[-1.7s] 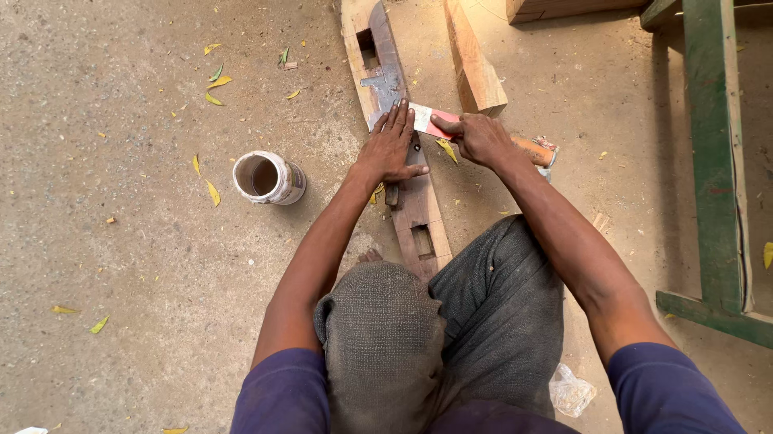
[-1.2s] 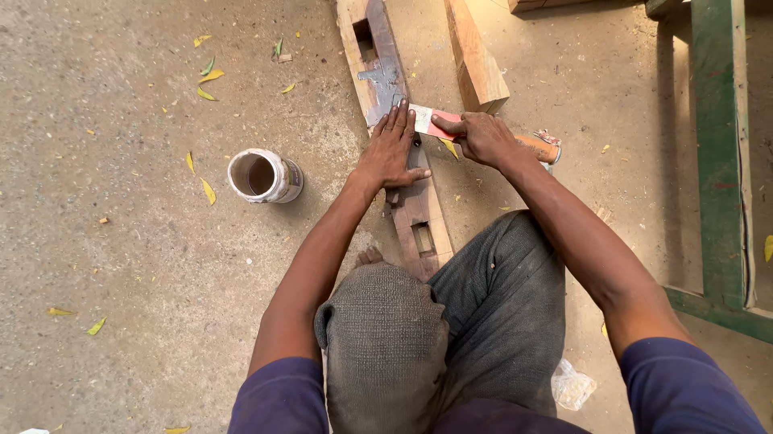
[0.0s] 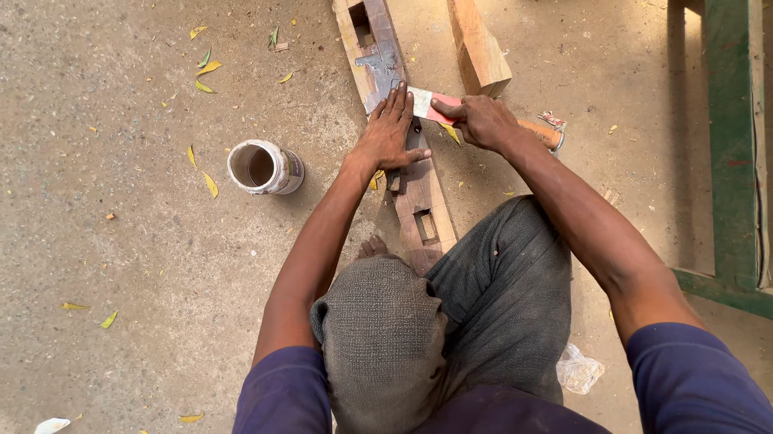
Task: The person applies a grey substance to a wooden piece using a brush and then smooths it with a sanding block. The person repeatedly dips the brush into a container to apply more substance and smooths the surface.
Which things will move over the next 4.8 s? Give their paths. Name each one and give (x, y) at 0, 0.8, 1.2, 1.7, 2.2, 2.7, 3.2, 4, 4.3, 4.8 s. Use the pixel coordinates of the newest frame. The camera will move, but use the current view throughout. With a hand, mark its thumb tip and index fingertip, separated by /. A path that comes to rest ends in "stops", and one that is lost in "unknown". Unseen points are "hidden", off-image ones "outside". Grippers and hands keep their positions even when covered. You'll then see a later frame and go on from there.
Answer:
wide chisel with orange blade and wooden handle: (476, 116) (481, 188) (480, 137) (500, 154) (467, 170) (466, 213) (469, 210) (474, 210) (473, 208) (467, 208)
left hand: (433, 161)/(408, 97) (444, 227)/(406, 175) (439, 176)/(406, 123) (451, 186)/(429, 127) (392, 181)/(344, 146) (442, 152)/(431, 152) (423, 143)/(425, 159) (443, 150)/(434, 125) (440, 149)/(419, 142) (426, 146)/(421, 142)
right hand: (454, 122)/(433, 109) (466, 186)/(431, 177) (454, 144)/(439, 136) (474, 157)/(452, 140) (451, 177)/(438, 154) (466, 203)/(448, 205) (465, 203)/(447, 206) (471, 202)/(450, 208) (470, 200)/(453, 206) (462, 205)/(447, 206)

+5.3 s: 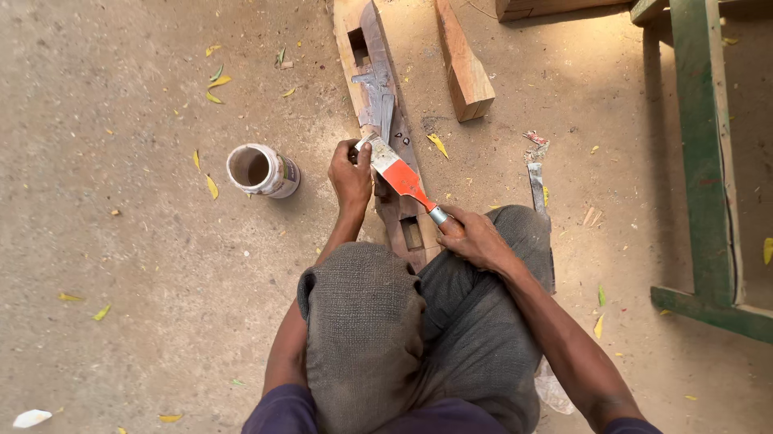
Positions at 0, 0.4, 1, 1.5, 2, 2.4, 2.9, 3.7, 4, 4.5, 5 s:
wide chisel with orange blade and wooden handle: (423, 200) (440, 184) (449, 175) (446, 130) (445, 107) (449, 99) (447, 109) (447, 121) (442, 105) (446, 134) (454, 163)
left hand: (366, 151)/(360, 148) (434, 194)/(422, 158) (445, 183)/(428, 154) (444, 152)/(428, 123) (444, 122)/(425, 106) (450, 120)/(431, 107) (447, 138)/(434, 111) (447, 141)/(430, 127) (439, 133)/(427, 107) (443, 145)/(428, 121) (451, 164)/(438, 146)
right hand: (440, 239)/(440, 208) (464, 221)/(453, 181) (489, 185)/(484, 163) (490, 137)/(483, 117) (492, 111)/(484, 93) (495, 108)/(489, 87) (491, 123)/(484, 100) (490, 131)/(484, 112) (489, 115)/(484, 98) (487, 130)/(481, 114) (499, 154)/(481, 132)

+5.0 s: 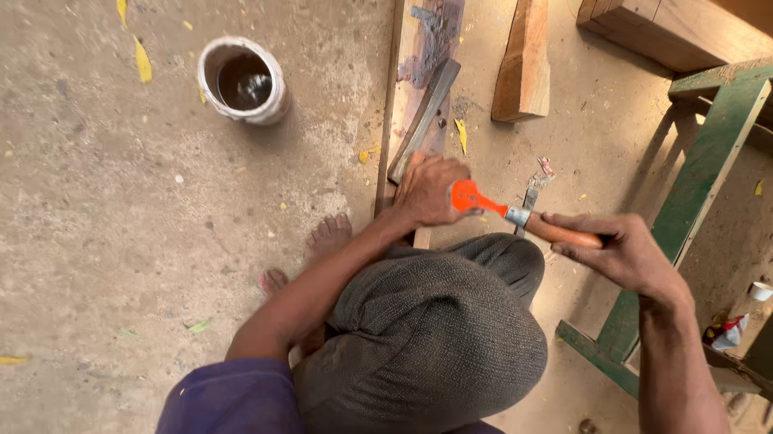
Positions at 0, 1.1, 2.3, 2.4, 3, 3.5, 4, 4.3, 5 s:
wide chisel with orange blade and wooden handle: (498, 209) (497, 198) (501, 195) (534, 120) (532, 110) (520, 141) (498, 182) (518, 116) (494, 192)
left hand: (490, 205)/(477, 170) (489, 204)/(471, 165) (489, 193)/(478, 159) (509, 147)/(496, 114) (507, 147)/(497, 94) (501, 170)/(488, 124) (486, 193)/(468, 153) (503, 148)/(486, 107) (486, 197)/(469, 157)
right hand: (563, 239)/(557, 206) (563, 232)/(555, 202) (566, 226)/(562, 193) (587, 174)/(587, 142) (589, 161)/(586, 134) (582, 179)/(578, 152) (568, 212)/(557, 182) (575, 163)/(572, 135) (561, 222)/(553, 192)

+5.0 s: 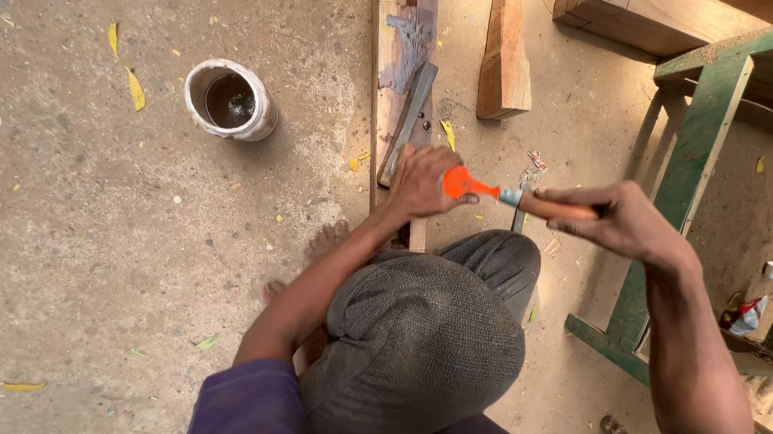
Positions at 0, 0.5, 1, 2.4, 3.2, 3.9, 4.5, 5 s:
wide chisel with orange blade and wooden handle: (490, 190) (500, 158) (506, 133) (494, 176) (506, 114) (494, 177) (362, 220) (294, 162)
white plastic jar: (231, 100) (231, 100) (231, 100) (231, 100) (231, 100) (231, 100) (206, 128) (213, 120)
left hand: (483, 195)/(465, 157) (491, 170)/(472, 128) (495, 151)/(476, 105) (484, 187)/(465, 147) (495, 144)/(476, 103) (475, 191)/(466, 137) (262, 152)/(130, 89) (277, 143)/(202, 92)
right hand: (556, 215)/(547, 187) (558, 197)/(552, 166) (560, 176)/(559, 147) (553, 208)/(544, 184) (560, 164)/(556, 133) (534, 242)/(535, 194) (398, 289)/(407, 237) (344, 210)/(340, 169)

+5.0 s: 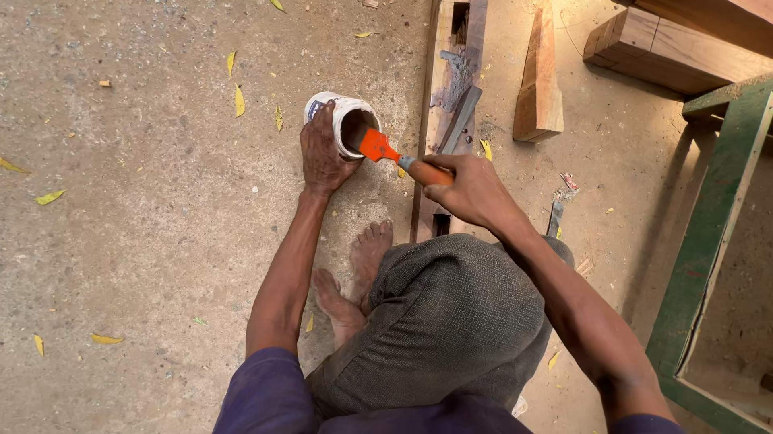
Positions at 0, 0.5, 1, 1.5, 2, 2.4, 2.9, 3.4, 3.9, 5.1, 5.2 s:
wide chisel with orange blade and wooden handle: (395, 157) (412, 169) (463, 239) (467, 256) (455, 254) (457, 252) (473, 247) (473, 244) (468, 253) (536, 221) (554, 201)
white plastic jar: (342, 124) (325, 117) (322, 124) stops
left hand: (370, 155)/(328, 111) (359, 135)/(295, 104) (407, 179)/(386, 172) (416, 173)/(415, 184) (406, 179)/(404, 196) (420, 171)/(416, 180) (436, 169)/(429, 186) (434, 167)/(436, 181) (439, 171)/(434, 202) (471, 151)/(459, 138) (485, 163)/(465, 132)
right hand: (433, 194)/(428, 165) (450, 220)/(452, 180) (482, 299)/(492, 262) (479, 314)/(491, 273) (468, 302)/(473, 277) (470, 298)/(476, 275) (474, 290)/(483, 266) (476, 290)/(485, 266) (475, 292)/(483, 267) (519, 223)/(535, 182) (534, 203)/(552, 166)

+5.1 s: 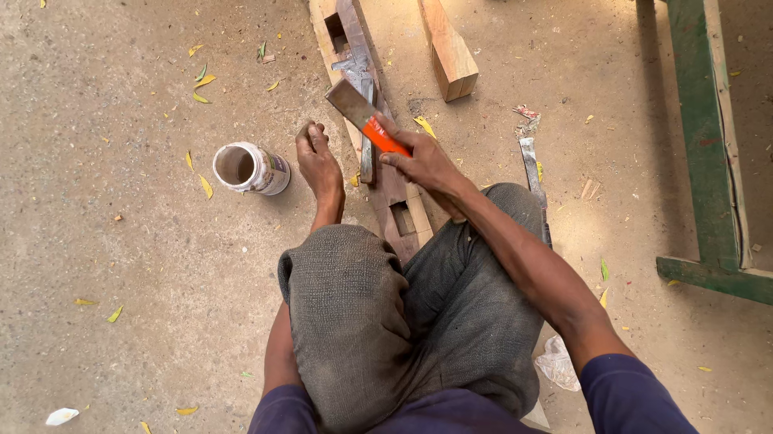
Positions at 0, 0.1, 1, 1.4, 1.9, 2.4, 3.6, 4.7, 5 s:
wide chisel with orange blade and wooden handle: (402, 152) (413, 126) (439, 156) (439, 127) (431, 126) (437, 136) (433, 124) (437, 134) (436, 126)
left hand: (315, 131)/(315, 127) (340, 133)/(315, 120) (399, 180)/(373, 144) (401, 156)/(376, 105) (402, 165)/(372, 111) (408, 180)/(376, 127) (408, 162)/(375, 111) (412, 178)/(377, 125) (411, 164)/(379, 112)
right hand: (385, 161)/(380, 123) (398, 139)/(387, 102) (422, 157)/(397, 146) (432, 126)/(399, 113) (422, 126)/(396, 118) (424, 137)/(400, 126) (418, 129)/(396, 118) (429, 138)/(400, 125) (424, 129)/(401, 118)

